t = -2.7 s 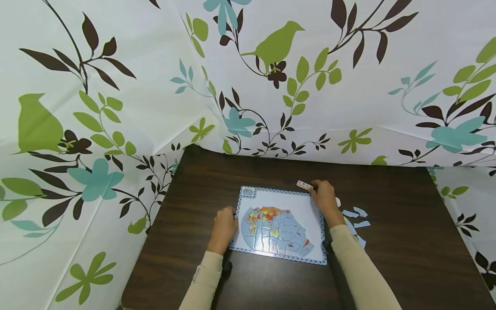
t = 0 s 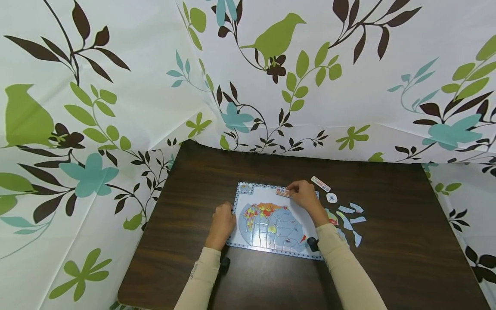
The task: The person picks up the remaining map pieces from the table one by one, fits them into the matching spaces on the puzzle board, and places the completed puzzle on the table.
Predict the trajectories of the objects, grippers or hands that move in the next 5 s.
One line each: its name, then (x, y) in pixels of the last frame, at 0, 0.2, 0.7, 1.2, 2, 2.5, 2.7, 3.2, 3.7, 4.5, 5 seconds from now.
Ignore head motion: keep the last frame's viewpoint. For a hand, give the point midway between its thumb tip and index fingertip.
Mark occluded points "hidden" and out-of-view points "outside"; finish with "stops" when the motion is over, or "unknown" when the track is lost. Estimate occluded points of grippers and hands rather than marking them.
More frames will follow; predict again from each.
short rectangular title piece with orange lettering: (283, 193) (289, 193) (299, 196) stops
round white compass puzzle piece: (332, 198) (332, 198) (332, 198) (332, 198) (332, 198) (332, 198) (332, 198) (332, 198) (331, 197) (331, 197) (320, 188)
right hand: (289, 193) (295, 193) (304, 195) (306, 197) (315, 189) (325, 187) (330, 188) (336, 195) (332, 197) (332, 196) (324, 186)

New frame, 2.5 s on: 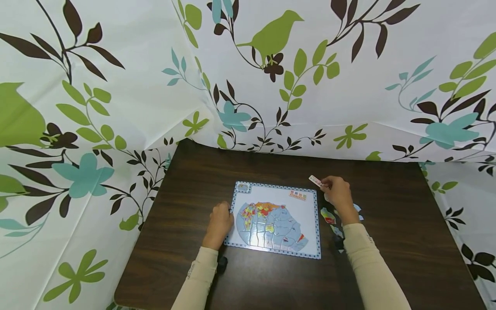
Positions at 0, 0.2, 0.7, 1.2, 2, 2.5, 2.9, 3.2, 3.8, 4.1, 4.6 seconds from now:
round white compass puzzle piece: (327, 197) (327, 197) (327, 197) (329, 196) (328, 196) (318, 187) (307, 185) (299, 184) (287, 182) (280, 183) (270, 184)
right hand: (323, 186) (327, 187) (334, 194) (330, 196) (330, 195) (321, 185) (311, 182) (302, 181) (289, 180) (282, 180) (271, 181)

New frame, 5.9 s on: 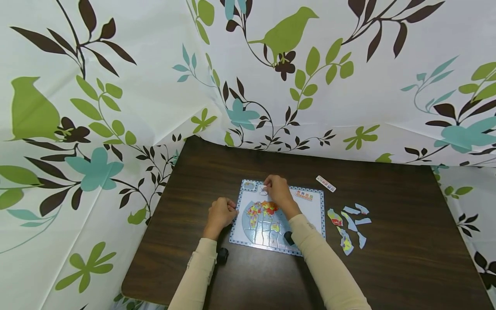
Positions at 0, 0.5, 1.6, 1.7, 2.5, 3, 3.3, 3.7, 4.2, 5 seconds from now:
right hand: (262, 188) (264, 188) (284, 185) (285, 185) (310, 179) (326, 180) (329, 181) (330, 183) stops

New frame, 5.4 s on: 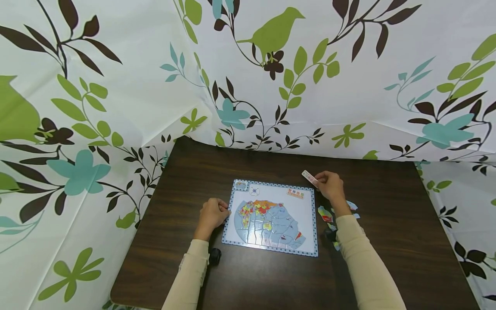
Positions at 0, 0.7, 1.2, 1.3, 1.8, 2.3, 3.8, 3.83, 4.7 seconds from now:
long white rectangular label piece with red lettering: (310, 178) (298, 178) (290, 178) (287, 179) (277, 184) (273, 189) stops
right hand: (316, 180) (303, 180) (294, 181) (292, 181) (281, 186) (276, 191) (274, 192) (274, 191) (297, 189)

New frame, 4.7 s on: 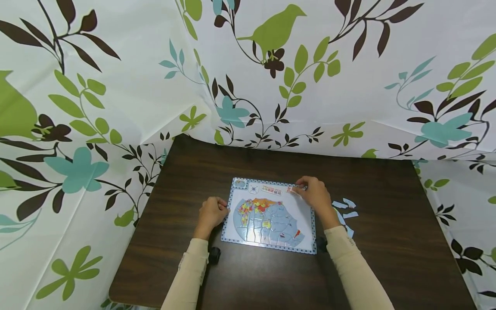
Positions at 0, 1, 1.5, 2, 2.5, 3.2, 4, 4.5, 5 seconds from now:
green and red map puzzle piece: (324, 212) (324, 212) (324, 212) (324, 212) (324, 211) (323, 211) (304, 205) (293, 206) (289, 207)
right hand: (296, 188) (321, 195) (327, 204) (326, 209) (324, 212) (325, 210) (307, 200) (294, 202) (290, 204)

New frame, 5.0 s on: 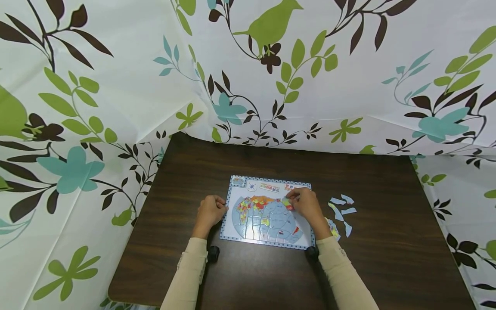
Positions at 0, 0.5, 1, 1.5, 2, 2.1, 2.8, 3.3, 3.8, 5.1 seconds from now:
right hand: (289, 201) (287, 200) (287, 199) (286, 199) (287, 200) (288, 199) (315, 201) (332, 208) (336, 223) (333, 228)

